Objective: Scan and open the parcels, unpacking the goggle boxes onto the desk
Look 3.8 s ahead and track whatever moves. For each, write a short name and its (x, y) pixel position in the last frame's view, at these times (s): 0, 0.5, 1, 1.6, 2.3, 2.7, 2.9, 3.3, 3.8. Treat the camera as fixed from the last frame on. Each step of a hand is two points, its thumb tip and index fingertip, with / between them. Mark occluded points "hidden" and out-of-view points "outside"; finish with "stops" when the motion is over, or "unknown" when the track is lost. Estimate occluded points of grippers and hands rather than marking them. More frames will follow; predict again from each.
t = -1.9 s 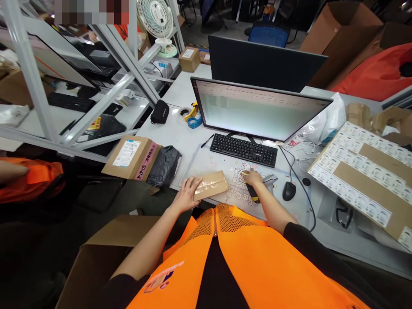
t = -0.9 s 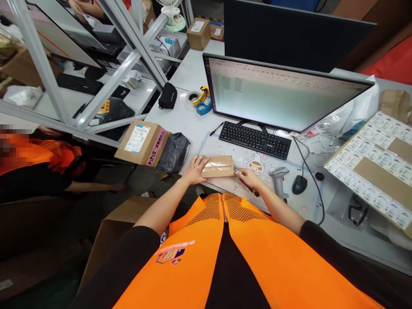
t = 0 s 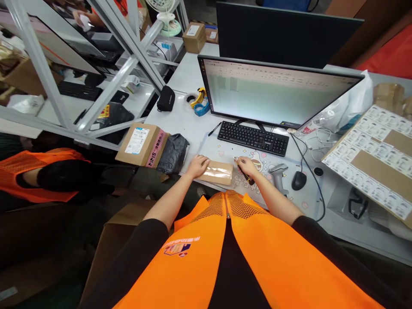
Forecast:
yellow and black utility knife: (247, 174) (243, 183) (250, 186) (219, 173) (257, 185) (252, 187) stops
left hand: (208, 161)/(209, 162) (209, 160)/(209, 162) (199, 157)/(202, 157) (201, 177)/(199, 161) (210, 170)/(216, 164) (210, 168)/(216, 163) (209, 165)/(216, 162) (213, 151)/(214, 152) (207, 172)/(214, 175)
right hand: (235, 159)/(239, 165) (235, 168)/(232, 171) (242, 178)/(241, 176) (197, 174)/(202, 168) (253, 177)/(259, 173) (224, 181)/(224, 176) (223, 182)/(225, 176) (222, 182)/(224, 173) (220, 186)/(215, 185)

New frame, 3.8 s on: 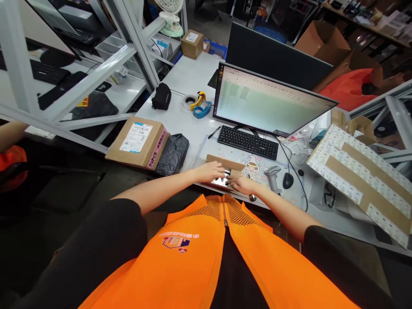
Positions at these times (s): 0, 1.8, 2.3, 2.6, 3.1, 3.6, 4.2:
brown parcel with clear tape: (223, 174) (255, 182) hidden hidden hidden hidden hidden
white goggle box: (221, 179) (238, 171) (235, 177) (235, 179) (233, 182) (233, 194) (210, 182)
left hand: (216, 173)/(222, 175) (232, 163)/(231, 164) unknown
right hand: (231, 185)/(224, 185) (290, 188)/(272, 189) unknown

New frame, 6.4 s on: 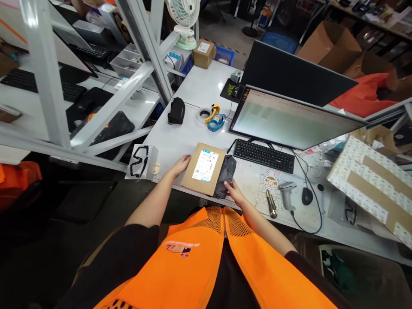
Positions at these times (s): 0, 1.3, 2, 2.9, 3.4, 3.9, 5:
grey barcode scanner: (287, 193) (287, 193) (293, 191) (313, 200) (303, 193) (316, 197) (316, 197)
brown parcel with pink tape: (204, 168) (259, 190) (256, 190) (255, 191) (256, 190) (256, 190) (258, 184)
left hand: (193, 156)/(191, 155) (257, 206)/(249, 183) (253, 211)/(241, 188) (254, 211)/(241, 188) (252, 211)/(244, 188) (252, 211)/(244, 188) (253, 189)/(250, 172)
right hand: (224, 182)/(225, 175) (283, 180)/(284, 172) (287, 197)/(296, 191) (293, 203)/(287, 200) (286, 195)/(291, 189) (281, 173)/(281, 167) unknown

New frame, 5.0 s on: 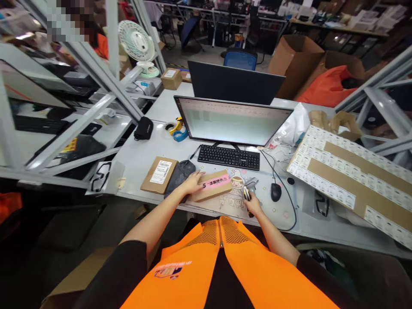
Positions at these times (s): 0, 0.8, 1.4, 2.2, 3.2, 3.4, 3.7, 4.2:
yellow and black utility knife: hidden (243, 194) (242, 201) (243, 210) (255, 212) (246, 196) (238, 188) (242, 208)
brown parcel with pink tape: (211, 185) (220, 193) stops
left hand: (207, 190)/(207, 174) (209, 206)/(217, 181) (209, 206)/(216, 181) (212, 208)/(215, 182) (214, 206)/(210, 180) (211, 207)/(210, 182) stops

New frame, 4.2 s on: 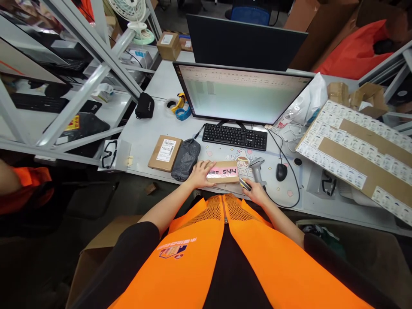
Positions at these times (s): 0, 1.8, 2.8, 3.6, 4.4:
white goggle box: hidden hidden (216, 175) hidden (197, 163)
left hand: (215, 185)/(215, 162) (213, 172)/(216, 167) (210, 159)/(216, 157) (190, 157)/(188, 160) (197, 160)/(192, 165)

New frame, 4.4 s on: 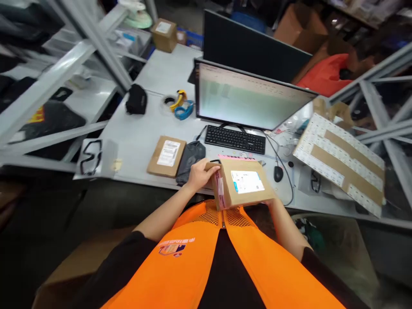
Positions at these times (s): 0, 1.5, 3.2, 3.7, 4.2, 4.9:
white goggle box: (212, 167) (234, 176) (172, 153) (106, 157) (105, 146) (112, 151)
left hand: (217, 165)/(207, 170) (230, 189)/(223, 171) (172, 153)/(168, 154) (123, 163)/(95, 160) (121, 149)/(91, 147) (178, 165)/(158, 152)

